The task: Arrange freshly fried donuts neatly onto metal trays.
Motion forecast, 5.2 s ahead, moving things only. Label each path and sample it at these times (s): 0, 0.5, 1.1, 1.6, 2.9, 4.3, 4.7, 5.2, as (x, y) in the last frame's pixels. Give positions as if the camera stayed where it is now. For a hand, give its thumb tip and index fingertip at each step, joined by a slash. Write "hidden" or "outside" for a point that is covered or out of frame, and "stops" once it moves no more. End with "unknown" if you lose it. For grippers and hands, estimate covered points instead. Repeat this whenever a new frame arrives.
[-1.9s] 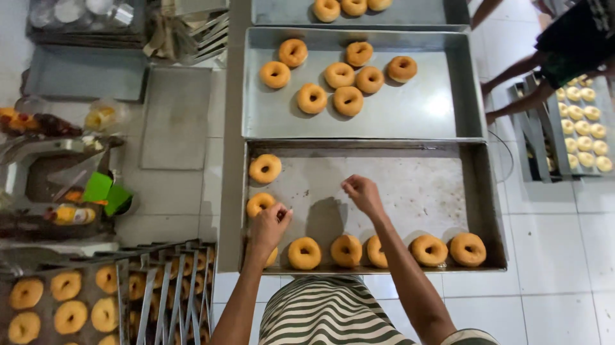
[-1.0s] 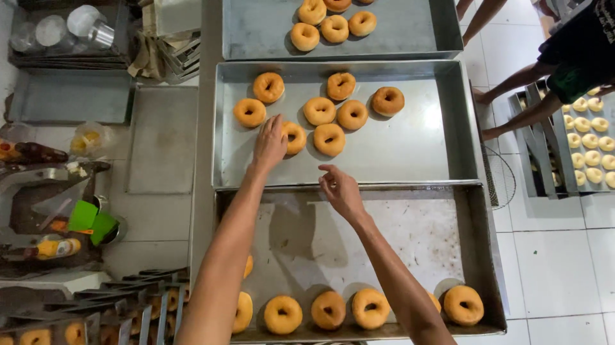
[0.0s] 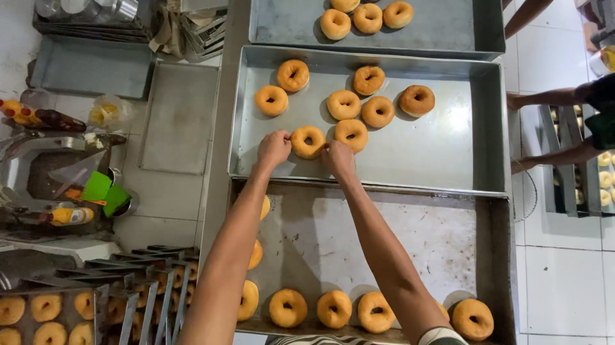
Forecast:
golden ring donut: (308, 142) (310, 154) (305, 244) (302, 257) (297, 271) (295, 257) stops
golden ring donut: (351, 135) (351, 135) (351, 135) (351, 135) (351, 135) (346, 135) (342, 136) (317, 199)
left hand: (288, 141)/(288, 138) (290, 160)/(285, 153) (290, 255)/(280, 244) (288, 265)/(282, 249) (294, 262)/(291, 246) (327, 133)/(320, 124) (328, 135)/(320, 126) (301, 203)/(293, 190)
right hand: (323, 149)/(326, 147) (330, 164)/(330, 156) (324, 248)/(323, 237) (326, 242)/(325, 228) (323, 254)/(321, 241) (369, 142)/(368, 137) (360, 139)/(360, 135) (337, 197)/(345, 178)

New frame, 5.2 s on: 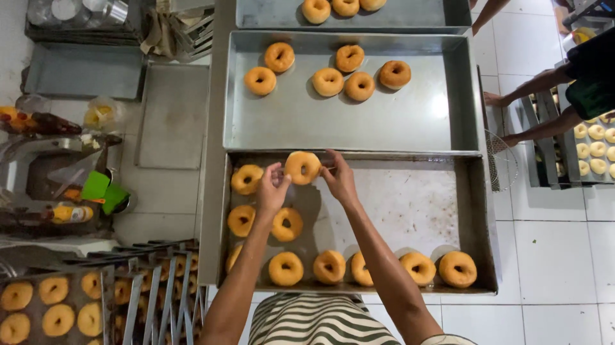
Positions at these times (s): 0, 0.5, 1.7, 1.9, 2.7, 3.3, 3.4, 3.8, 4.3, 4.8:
golden ring donut: (303, 168) (290, 174) stops
golden ring donut: (328, 81) (328, 81) (329, 84) (326, 89) (314, 118) (332, 195) (333, 204) (333, 199) (328, 218) (330, 214)
left hand: (289, 175)/(281, 164) (285, 203)/(271, 188) (288, 190)/(276, 207) (292, 174)/(284, 188) (298, 114)/(297, 111) (314, 195)/(312, 190) (314, 200)/(312, 194) (321, 182)/(325, 174) (319, 205)/(320, 194) (324, 200)/(323, 188)
right hand: (321, 166)/(327, 149) (315, 183)/(316, 173) (332, 95)/(331, 82) (326, 103)/(327, 91) (332, 115)/(331, 112) (352, 191)/(351, 179) (355, 198)/(355, 185) (351, 186)/(350, 176) (349, 209)/(348, 196) (368, 219)/(369, 211)

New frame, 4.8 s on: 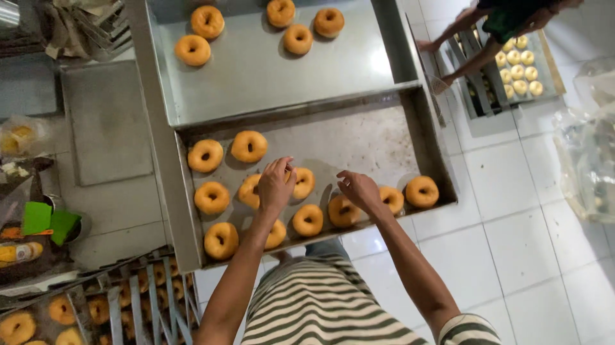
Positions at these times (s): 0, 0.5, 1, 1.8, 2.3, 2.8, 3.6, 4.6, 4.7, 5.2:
golden ring donut: (298, 39) (298, 39) (313, 81) (304, 102) (291, 151) (294, 142) stops
golden ring donut: (192, 50) (192, 50) (192, 50) (192, 50) (192, 50) (192, 50) (192, 50) (285, 95) (307, 115) (342, 156)
left hand: (294, 170)/(291, 159) (312, 92)/(309, 81) (307, 91)/(305, 85) (289, 111)/(279, 97) (279, 160)/(270, 149) (226, 82)/(217, 72) (226, 69)/(220, 71) (275, 104)/(270, 101) (296, 124)/(292, 120) (330, 161)/(325, 157)
right hand: (341, 182)/(340, 175) (350, 123)/(348, 119) (347, 95)/(345, 93) (319, 99)/(313, 89) (309, 144)/(306, 137) (302, 116)/(301, 110) (272, 65)/(271, 63) (308, 98)/(307, 93) (329, 118)/(327, 113) (358, 154)/(355, 149)

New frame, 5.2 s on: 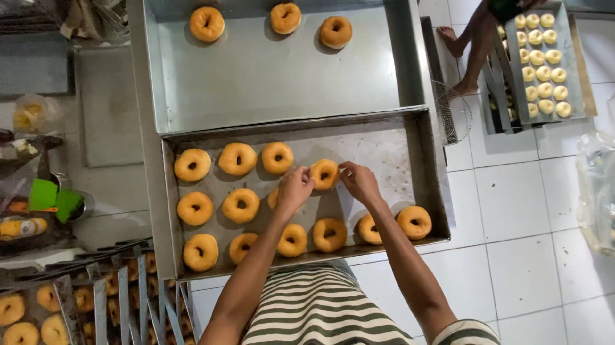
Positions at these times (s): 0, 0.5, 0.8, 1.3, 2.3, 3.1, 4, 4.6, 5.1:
golden ring donut: (324, 174) (321, 180) (323, 190) stops
dark golden ring donut: (335, 33) (335, 33) (335, 33) (335, 33) (336, 37) (319, 77) (319, 77) (321, 93) (310, 146)
left hand: (313, 177)/(308, 171) (306, 169)/(305, 167) (309, 180)/(307, 173) (305, 199)/(301, 189) (280, 165)/(276, 156) (295, 82)/(292, 76) (298, 82)/(297, 78) (304, 93)/(302, 86) (293, 156)/(290, 147)
right hand: (343, 173)/(341, 166) (333, 165)/(331, 164) (335, 176)/(334, 174) (360, 209)/(362, 206) (337, 54)/(332, 32) (338, 79)/(336, 74) (346, 77)/(342, 75) (343, 89)/(338, 85) (332, 143)/(326, 138)

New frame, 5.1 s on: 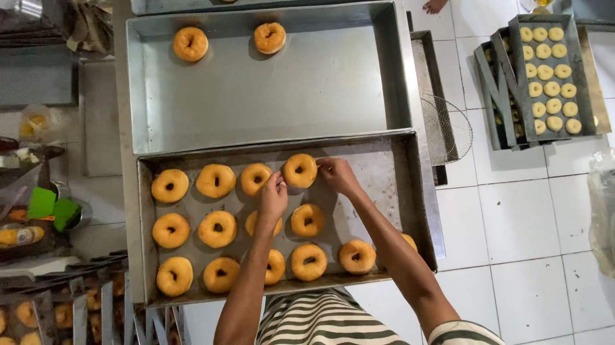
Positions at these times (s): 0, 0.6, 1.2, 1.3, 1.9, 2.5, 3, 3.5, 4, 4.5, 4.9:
golden ring donut: (269, 37) (269, 37) (269, 37) (269, 37) (271, 47) (295, 102) (298, 97) (306, 121) (322, 117) (351, 181) (347, 197)
left hand: (283, 181)/(280, 171) (285, 186)/(277, 174) (268, 172)/(263, 174) (262, 167)/(258, 168) (253, 146)/(248, 140) (271, 111)/(266, 107) (281, 100)/(281, 101) (284, 108)/(284, 103) (302, 118)/(300, 114) (338, 189)/(335, 183) (345, 227)/(339, 217)
right hand: (322, 168)/(317, 162) (326, 171)/(324, 166) (305, 105)/(310, 105) (302, 90)/(301, 83) (269, 70)/(274, 47) (307, 97)/(309, 89) (313, 91)/(310, 89) (331, 119)/(329, 121) (341, 114)/(345, 101) (371, 177)/(377, 162) (378, 206)/(379, 194)

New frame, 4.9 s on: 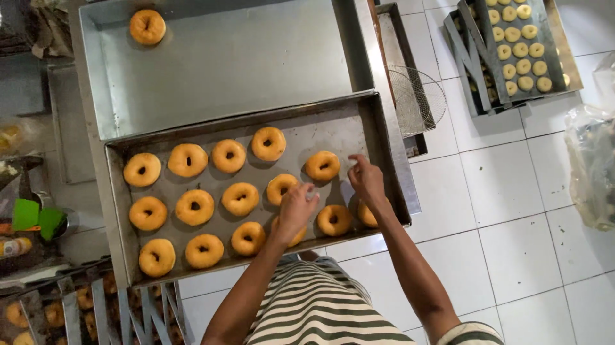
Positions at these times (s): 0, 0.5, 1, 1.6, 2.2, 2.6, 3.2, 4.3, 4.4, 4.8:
golden ring donut: (323, 166) (323, 166) (324, 173) (324, 182) stops
golden ring donut: (147, 27) (147, 27) (147, 27) (147, 27) (147, 27) (147, 27) (155, 30) (204, 82) (205, 83) (213, 70)
left hand: (318, 193)/(311, 185) (323, 213)/(316, 209) (313, 169)/(305, 156) (309, 180)/(298, 164) (240, 166)/(230, 153) (177, 169)/(169, 160) (145, 171)/(142, 165) (195, 86)/(188, 84) (198, 87)/(195, 85) (201, 76)/(200, 78)
right hand: (349, 170)/(349, 159) (344, 194)/(342, 184) (341, 169)/(339, 156) (341, 179)/(339, 165) (283, 148)/(283, 140) (182, 90)/(182, 83) (174, 49)/(166, 34) (225, 80)/(229, 73) (224, 82)/(227, 74) (236, 68)/(238, 60)

